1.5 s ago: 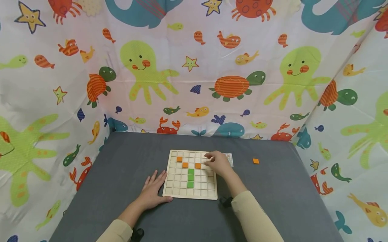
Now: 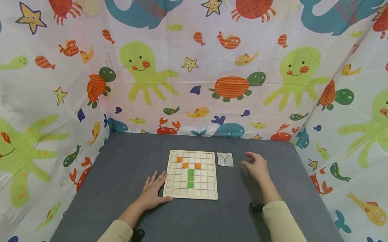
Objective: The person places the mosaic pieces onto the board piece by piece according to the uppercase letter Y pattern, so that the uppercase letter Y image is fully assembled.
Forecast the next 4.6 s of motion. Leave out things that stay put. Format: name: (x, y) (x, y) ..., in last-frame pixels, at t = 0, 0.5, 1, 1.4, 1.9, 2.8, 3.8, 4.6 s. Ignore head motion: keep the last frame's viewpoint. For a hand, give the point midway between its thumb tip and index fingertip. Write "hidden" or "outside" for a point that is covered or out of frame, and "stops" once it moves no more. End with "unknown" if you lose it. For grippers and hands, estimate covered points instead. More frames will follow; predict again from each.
orange square mosaic tile: hidden (256, 161) (256, 161) (254, 162) (254, 162) (242, 159) (225, 158) (210, 159)
right hand: (245, 157) (253, 159) (255, 161) (255, 162) (254, 161) (243, 159) (225, 158) (210, 158)

